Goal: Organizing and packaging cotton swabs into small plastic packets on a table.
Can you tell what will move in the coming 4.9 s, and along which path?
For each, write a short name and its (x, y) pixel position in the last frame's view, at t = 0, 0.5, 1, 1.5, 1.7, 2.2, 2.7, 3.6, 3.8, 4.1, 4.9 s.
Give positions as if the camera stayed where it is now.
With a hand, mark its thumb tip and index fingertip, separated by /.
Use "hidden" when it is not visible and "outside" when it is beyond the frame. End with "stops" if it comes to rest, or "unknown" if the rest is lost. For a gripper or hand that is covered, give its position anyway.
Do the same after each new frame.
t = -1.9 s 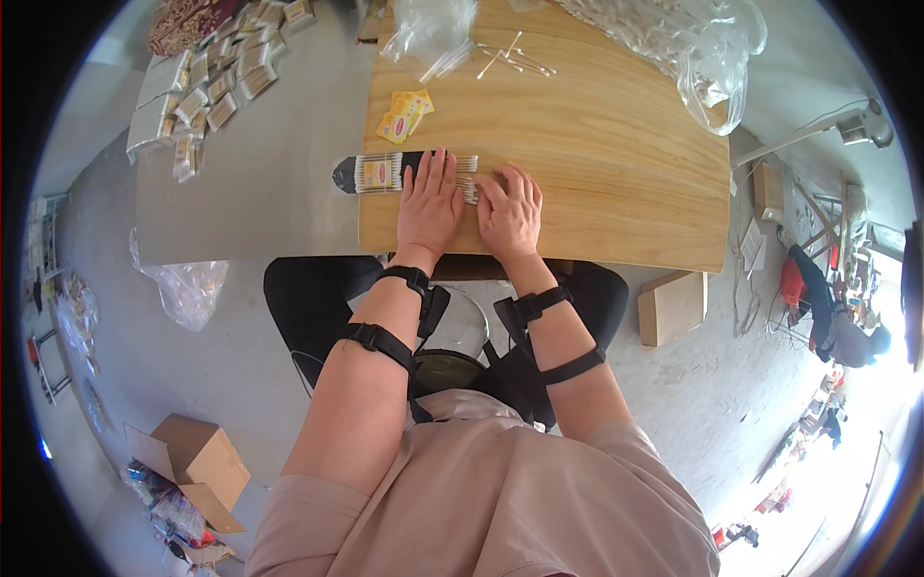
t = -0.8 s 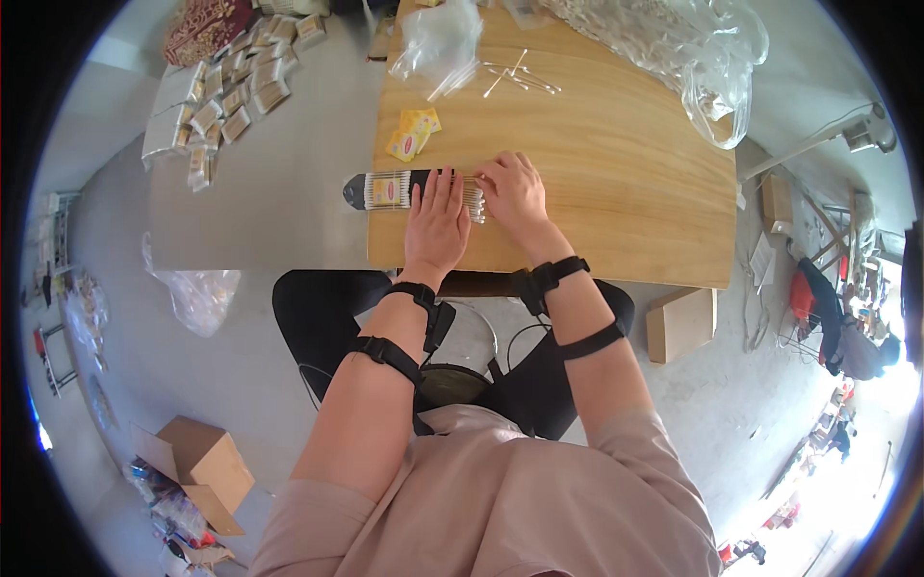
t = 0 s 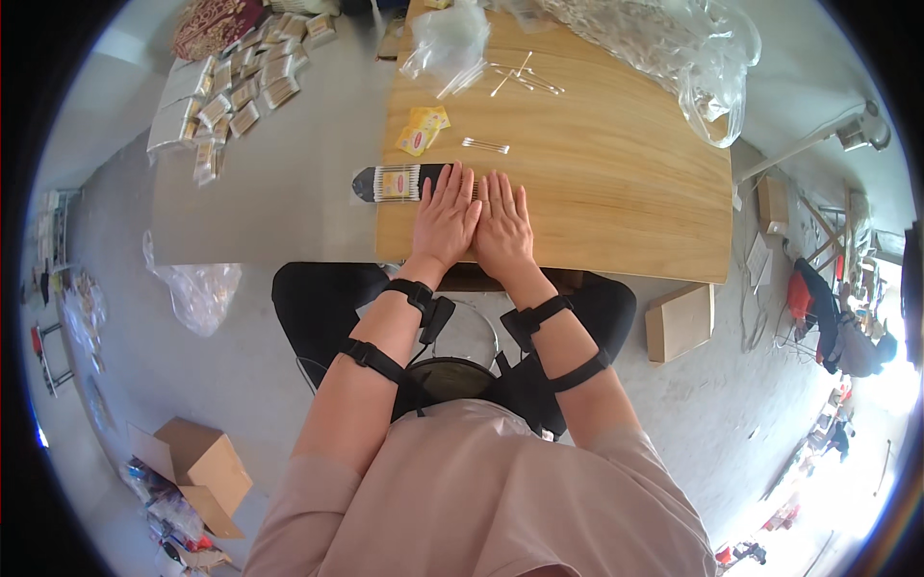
row of cotton swabs: (476, 188) (478, 186) (473, 186) (459, 187) (451, 186) hidden hidden (423, 183) (423, 183) hidden hidden
right hand: (476, 215)/(485, 179) (477, 210)/(486, 174) (475, 209)/(487, 173) (467, 205)/(480, 169) (458, 202)/(469, 166) unknown

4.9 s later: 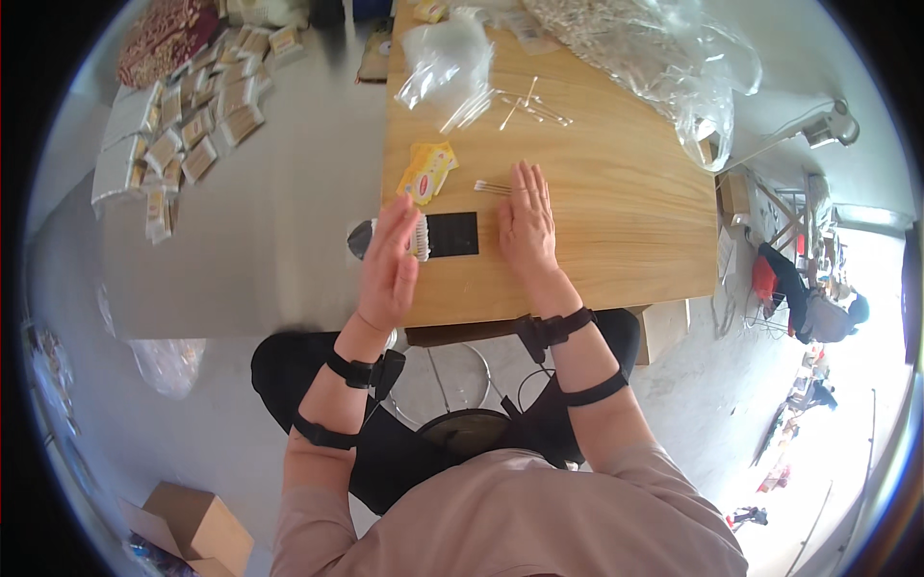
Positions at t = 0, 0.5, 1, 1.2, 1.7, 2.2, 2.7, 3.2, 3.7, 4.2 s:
small bunch of cotton swabs: (495, 189) (497, 214) (498, 237) (501, 234) (501, 235) (501, 234) hidden hidden hidden hidden
few loose cotton swabs: (546, 113) (546, 113) (536, 116) (531, 114) (527, 208) (514, 237) hidden hidden hidden hidden
left hand: (419, 256)/(420, 212) (498, 249)/(488, 209) (488, 249)/(484, 226) (488, 248)/(486, 229) (486, 244)/(485, 222) (489, 246)/(482, 216) (490, 249)/(482, 223) (491, 246)/(481, 209) (491, 244)/(480, 205) (491, 249)/(485, 218)
right hand: (504, 205)/(513, 171) (500, 255)/(505, 220) (547, 129)/(552, 112) (547, 123)/(547, 118) (533, 208)/(533, 205) (525, 165)/(527, 158) (494, 120)/(517, 107) (501, 193)/(503, 192) (496, 195)/(497, 192) (519, 130)/(521, 129)

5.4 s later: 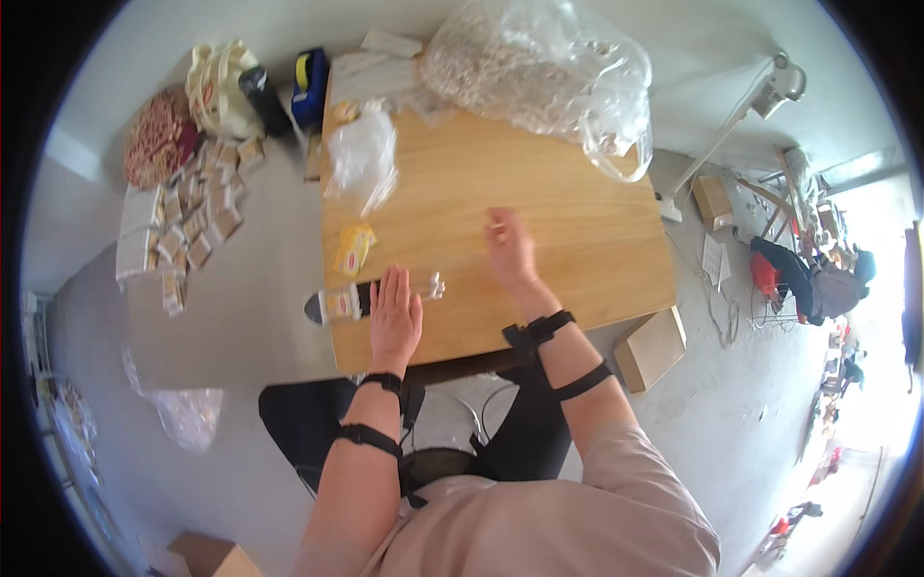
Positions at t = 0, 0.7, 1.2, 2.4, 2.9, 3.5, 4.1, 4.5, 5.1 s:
row of cotton swabs: (426, 287) (418, 293) (418, 293) (399, 309) (425, 293) (427, 291) (428, 289) (429, 290) (434, 295)
large clear plastic bag of swabs: (541, 75) (553, 68) (560, 71) (485, 106) (527, 101) (531, 118) stops
tangled handful of cotton swabs: hidden hidden hidden hidden (576, 101) (490, 198) stops
right hand: (489, 228)/(492, 213) (471, 77)/(467, 73) (476, 41)/(472, 38) (524, 66)/(525, 63) (564, 108)/(575, 102) (492, 213)/(505, 205) (513, 251)/(516, 235) (514, 268)/(514, 261) (455, 272)/(456, 270)

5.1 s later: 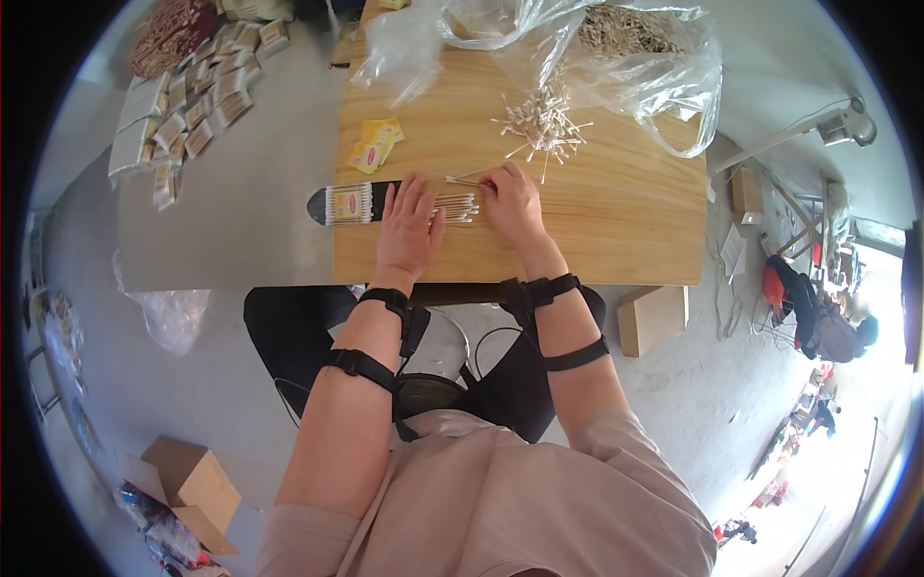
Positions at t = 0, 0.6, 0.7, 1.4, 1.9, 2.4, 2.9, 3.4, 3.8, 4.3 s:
left hand: (441, 212)/(435, 188) (445, 212)/(439, 177) (444, 211)/(437, 177) (437, 207)/(427, 171) (441, 209)/(431, 173) stops
right hand: (483, 187)/(484, 184) (510, 209)/(515, 207) (514, 224)/(519, 223) (491, 187)/(491, 181) (544, 175)/(548, 175) (468, 179)/(464, 175) (462, 221)/(479, 177) (446, 216)/(455, 183) (444, 217)/(459, 180) (441, 216)/(446, 179)

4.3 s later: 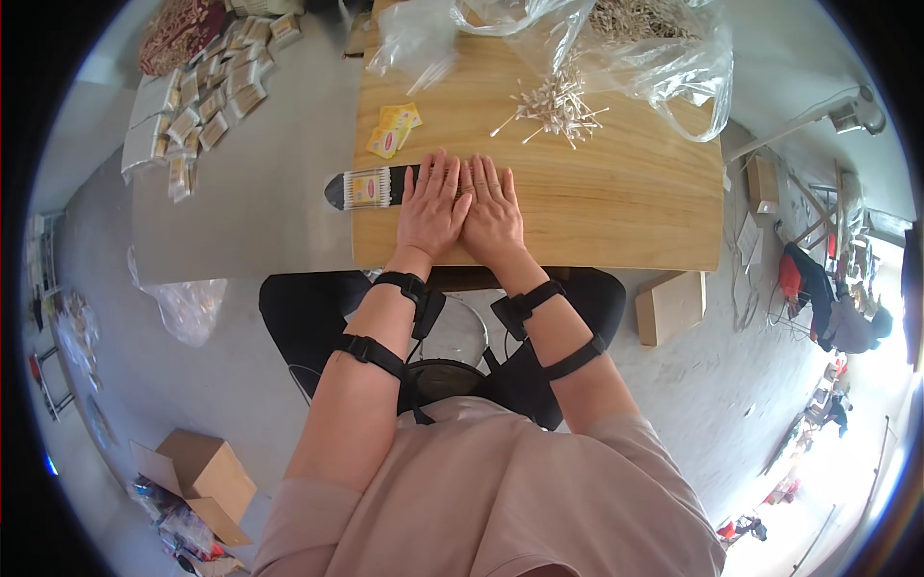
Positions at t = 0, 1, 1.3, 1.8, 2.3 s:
right hand: (460, 201)/(465, 164) (495, 207)/(482, 200) (493, 208)/(481, 200) (495, 207)/(482, 196) (491, 206)/(479, 191)

